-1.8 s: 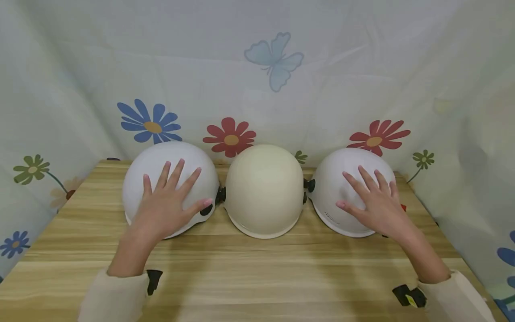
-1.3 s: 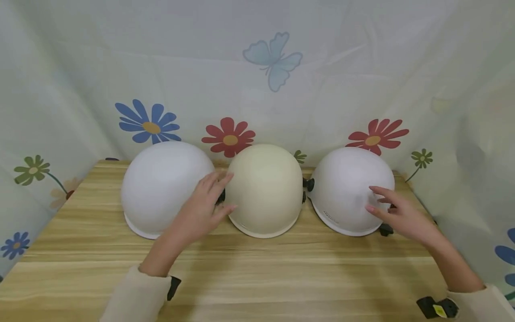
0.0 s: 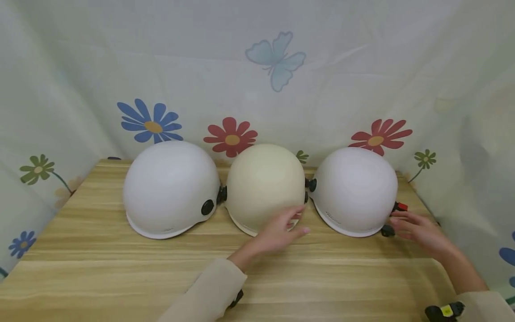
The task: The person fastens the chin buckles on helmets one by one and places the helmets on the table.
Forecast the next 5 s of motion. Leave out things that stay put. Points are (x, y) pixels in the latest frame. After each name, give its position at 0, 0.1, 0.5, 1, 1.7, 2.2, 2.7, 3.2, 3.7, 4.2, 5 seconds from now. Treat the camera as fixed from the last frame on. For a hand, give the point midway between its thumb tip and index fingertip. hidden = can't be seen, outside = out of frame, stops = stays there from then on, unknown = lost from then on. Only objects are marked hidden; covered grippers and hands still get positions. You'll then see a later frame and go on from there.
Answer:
white helmet with red chin buckle: (355, 191) (355, 191) (355, 191) (355, 191) (355, 190) (354, 191) (356, 188) (361, 181) (359, 177) (361, 178) (362, 180)
left hand: (302, 216) (304, 216) (313, 213) (319, 211) (325, 209) (327, 205) unknown
right hand: (382, 214) (383, 215) (381, 215) (380, 216) (381, 216) (381, 218) (385, 213) (396, 199) (391, 190) (390, 189) (391, 184)

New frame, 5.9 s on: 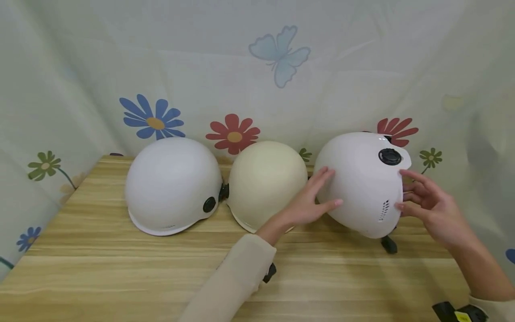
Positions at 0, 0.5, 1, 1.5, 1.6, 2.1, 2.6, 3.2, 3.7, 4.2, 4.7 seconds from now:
white helmet with red chin buckle: (360, 183) (358, 185) (361, 186) (364, 188) (364, 188) (365, 188) (366, 190) (367, 192) (369, 195) stops
left hand: (331, 184) (329, 191) (324, 190) (326, 190) (326, 190) (328, 191) (327, 192) (325, 196) (323, 198) stops
right hand: (388, 187) (376, 200) (376, 213) (380, 218) (379, 218) (377, 220) (373, 223) (375, 226) (410, 199) (420, 195) (422, 188)

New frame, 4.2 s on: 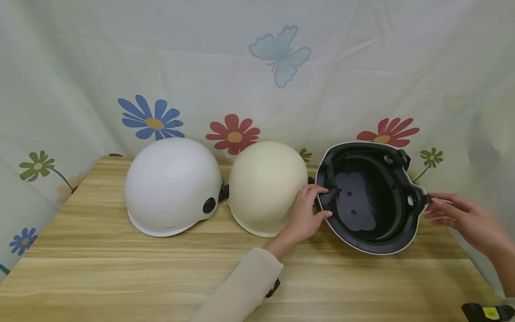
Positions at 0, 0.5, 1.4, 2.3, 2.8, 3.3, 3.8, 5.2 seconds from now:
right hand: (420, 197) (422, 190) (432, 172) (418, 182) (412, 181) (411, 187) (411, 188) (393, 207)

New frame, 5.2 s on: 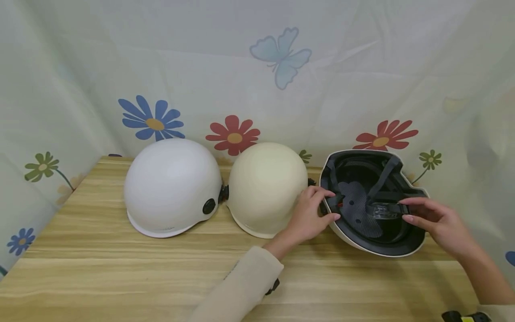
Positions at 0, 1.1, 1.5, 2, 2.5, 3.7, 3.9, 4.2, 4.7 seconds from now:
white helmet with red chin buckle: (373, 203) (372, 204) (370, 202) (364, 203) stops
left hand: (330, 204) (332, 200) (324, 187) (304, 185) (309, 189) (311, 191) (311, 187) (314, 181) (317, 179)
right hand: (392, 209) (392, 209) (393, 206) (392, 208) (391, 208) (389, 208) (391, 204) (391, 195) (376, 195)

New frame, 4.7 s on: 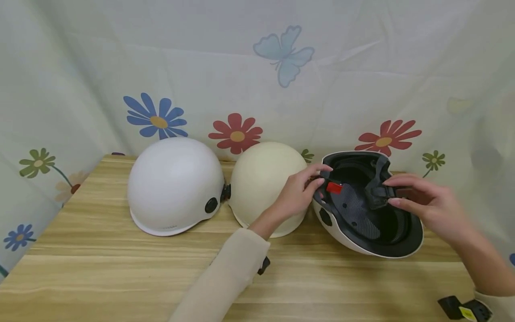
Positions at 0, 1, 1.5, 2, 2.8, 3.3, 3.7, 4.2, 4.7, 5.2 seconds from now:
left hand: (321, 177) (325, 183) (326, 184) (326, 181) (326, 188) stops
right hand: (379, 193) (357, 193) (349, 191) (347, 189) (344, 190) (345, 192) (346, 191) (348, 190) (345, 191) (344, 192)

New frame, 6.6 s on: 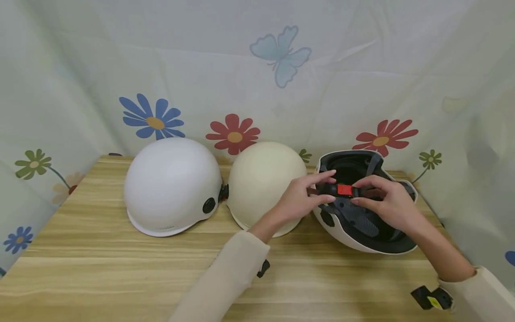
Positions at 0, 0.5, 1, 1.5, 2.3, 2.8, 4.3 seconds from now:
white helmet with red chin buckle: (364, 202) (364, 202) (365, 202) (365, 202) (361, 198) (359, 192) (367, 195)
left hand: (328, 184) (319, 201) (318, 205) (317, 203) (315, 201) (318, 201) (320, 204)
right hand: (345, 194) (348, 209) (341, 231) (341, 231) (343, 218) (356, 192) (394, 186)

